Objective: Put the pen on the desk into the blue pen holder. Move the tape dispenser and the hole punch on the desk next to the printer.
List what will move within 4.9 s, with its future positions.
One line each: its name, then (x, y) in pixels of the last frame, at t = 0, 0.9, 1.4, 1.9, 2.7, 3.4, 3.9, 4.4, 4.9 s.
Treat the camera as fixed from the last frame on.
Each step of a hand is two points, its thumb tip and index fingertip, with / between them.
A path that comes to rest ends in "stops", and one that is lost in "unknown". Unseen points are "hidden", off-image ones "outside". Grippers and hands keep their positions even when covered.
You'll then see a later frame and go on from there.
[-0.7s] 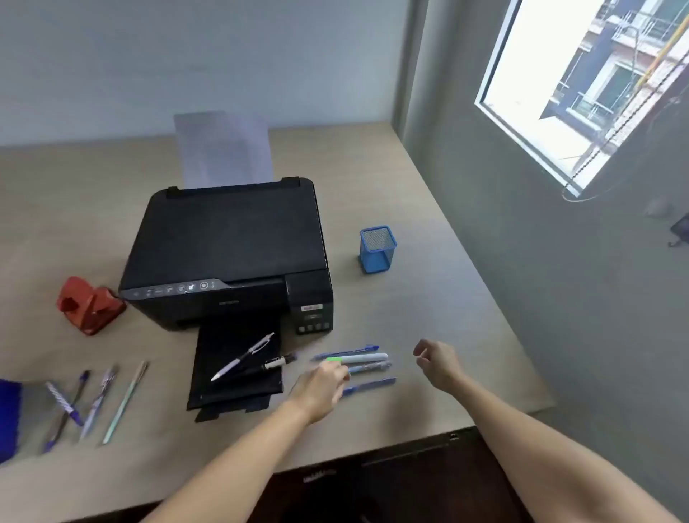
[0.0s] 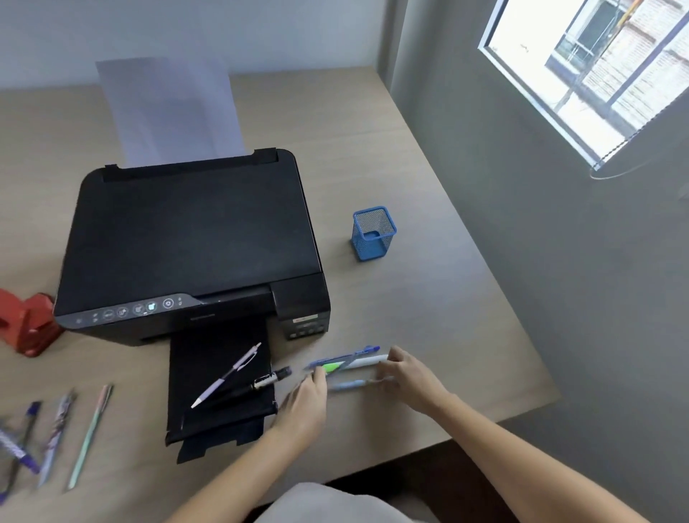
bunch of blue pens: (342, 359) (357, 323) (377, 221) (386, 228) hidden hidden hidden hidden hidden
bunch of white-green and grey pens: (361, 372) (386, 346) (402, 221) (393, 230) hidden hidden hidden hidden hidden
white pen: (226, 375) (226, 375) (226, 375) (226, 375) (229, 371) (345, 211) hidden hidden hidden
black marker pen: (254, 385) (254, 385) (254, 385) (254, 385) (256, 386) (415, 220) (373, 225) stops
left hand: (311, 388)/(320, 378) (331, 340)/(336, 340) (371, 242)/(362, 235) (392, 254)/(383, 247) (215, 379)/(205, 381) (328, 209)/(332, 213) (356, 209)/(354, 196) (39, 405)/(54, 400) outside
right hand: (386, 382)/(383, 377) (420, 359)/(415, 357) (422, 229)/(419, 235) (408, 242)/(406, 229) (268, 387)/(269, 376) (436, 226)/(431, 225) (386, 198)/(379, 204) (73, 276)/(61, 276) (92, 426)/(79, 427)

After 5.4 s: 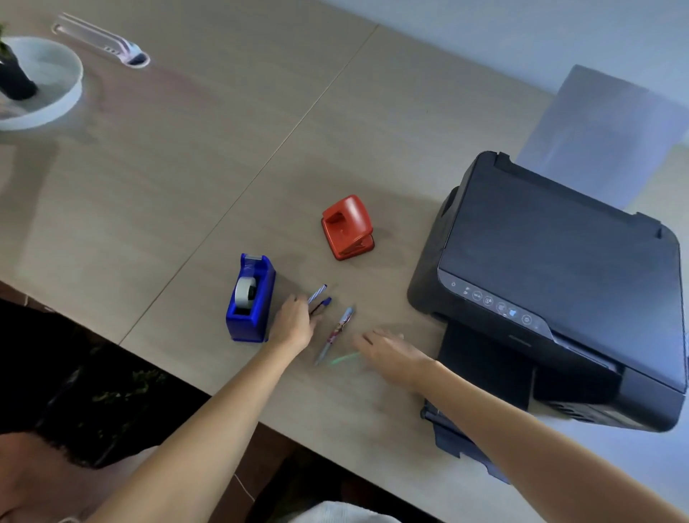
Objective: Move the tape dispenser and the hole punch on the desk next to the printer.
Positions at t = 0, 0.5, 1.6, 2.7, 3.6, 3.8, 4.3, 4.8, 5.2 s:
pair of blue-capped ballpoint pens: (309, 308) (284, 322) outside hidden hidden hidden hidden hidden outside
pair of mint green and patterned pens: (347, 344) (350, 341) outside hidden hidden hidden hidden hidden outside
blue tape dispenser: (251, 299) (251, 299) (251, 299) (251, 299) (256, 294) (257, 296) (428, 231) outside outside
red hole punch: (348, 228) (348, 228) (348, 228) (348, 228) (347, 229) (346, 226) (531, 161) outside outside
left hand: (320, 315)/(305, 310) (293, 307)/(297, 321) outside (568, 250)/(571, 241) (261, 305)/(251, 293) (270, 297)/(260, 292) (450, 239)/(439, 225) outside outside
right hand: (383, 353)/(363, 344) (356, 341)/(357, 334) outside (676, 234)/(665, 233) (356, 229)/(359, 233) (357, 224)/(359, 225) (573, 172)/(587, 177) outside outside

